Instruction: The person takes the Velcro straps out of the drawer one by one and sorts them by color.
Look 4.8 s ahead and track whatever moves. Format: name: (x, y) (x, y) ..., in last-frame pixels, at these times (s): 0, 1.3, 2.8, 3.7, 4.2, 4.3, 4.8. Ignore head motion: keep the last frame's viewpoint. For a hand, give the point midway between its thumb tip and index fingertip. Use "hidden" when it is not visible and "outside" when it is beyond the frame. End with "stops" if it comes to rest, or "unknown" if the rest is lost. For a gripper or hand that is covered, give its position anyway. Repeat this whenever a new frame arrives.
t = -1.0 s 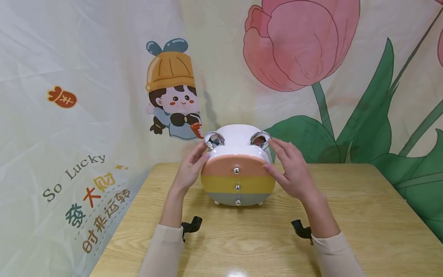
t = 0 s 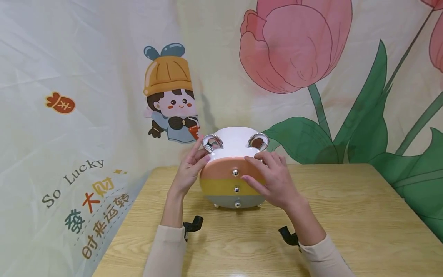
pink drawer: (235, 168) (234, 169) (235, 175) (234, 183) (234, 186) stops
right hand: (232, 167) (222, 176) (221, 190) (221, 206) (221, 211) (222, 211) (221, 198)

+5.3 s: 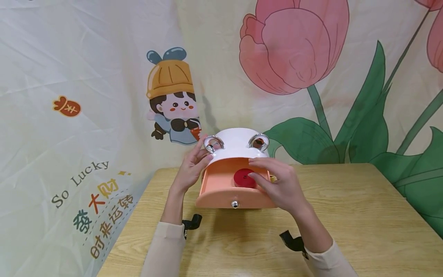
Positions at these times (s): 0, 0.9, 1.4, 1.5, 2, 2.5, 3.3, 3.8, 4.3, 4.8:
right hand: (238, 172) (234, 175) (233, 178) (233, 178) (231, 181) (230, 182) (230, 184) (230, 183) (232, 184) (233, 183)

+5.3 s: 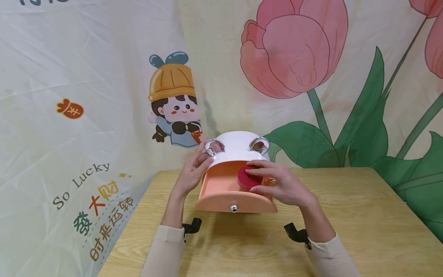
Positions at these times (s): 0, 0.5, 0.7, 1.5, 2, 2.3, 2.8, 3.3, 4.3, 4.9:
red Velcro strap roll: (249, 177) (255, 175) (260, 173) (286, 162) (289, 166) (290, 168) (289, 174) (288, 180) (289, 186) (288, 187)
right hand: (237, 181) (245, 180) (249, 178) (272, 168) (273, 169) (274, 169) (273, 174) (272, 180) (272, 186) (271, 175)

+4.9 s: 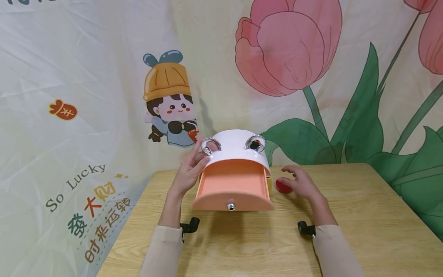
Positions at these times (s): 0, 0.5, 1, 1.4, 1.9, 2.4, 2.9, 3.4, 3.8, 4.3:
right hand: (268, 173) (265, 159) (262, 155) (257, 156) (253, 159) (236, 173) (229, 182) (224, 193) (218, 205) (218, 207)

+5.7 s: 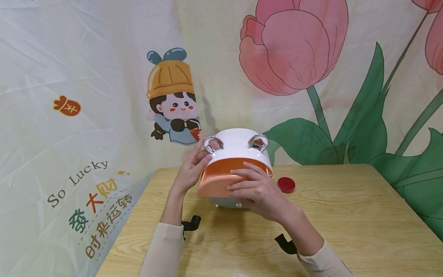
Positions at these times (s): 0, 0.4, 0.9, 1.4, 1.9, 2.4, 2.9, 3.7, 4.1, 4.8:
pink drawer: (234, 179) (234, 177) (234, 175) (235, 174) (236, 171) stops
right hand: (220, 197) (222, 190) (223, 187) (221, 187) (223, 181) (225, 176) (226, 175) (226, 176) (226, 180) (225, 189)

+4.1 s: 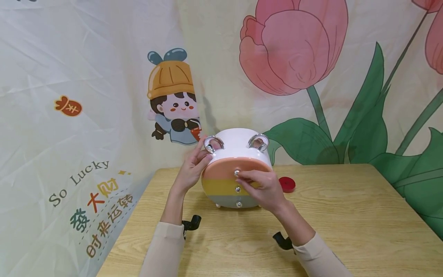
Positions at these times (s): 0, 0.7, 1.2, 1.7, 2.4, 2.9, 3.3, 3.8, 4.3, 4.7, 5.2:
yellow drawer: (237, 188) (236, 187) (236, 187) (236, 187) (237, 191) (237, 192) (237, 194) (237, 196) (237, 198) stops
right hand: (226, 180) (225, 189) (223, 192) (224, 192) (223, 196) (222, 201) (222, 206) (224, 210) (224, 213) (224, 217) (224, 223)

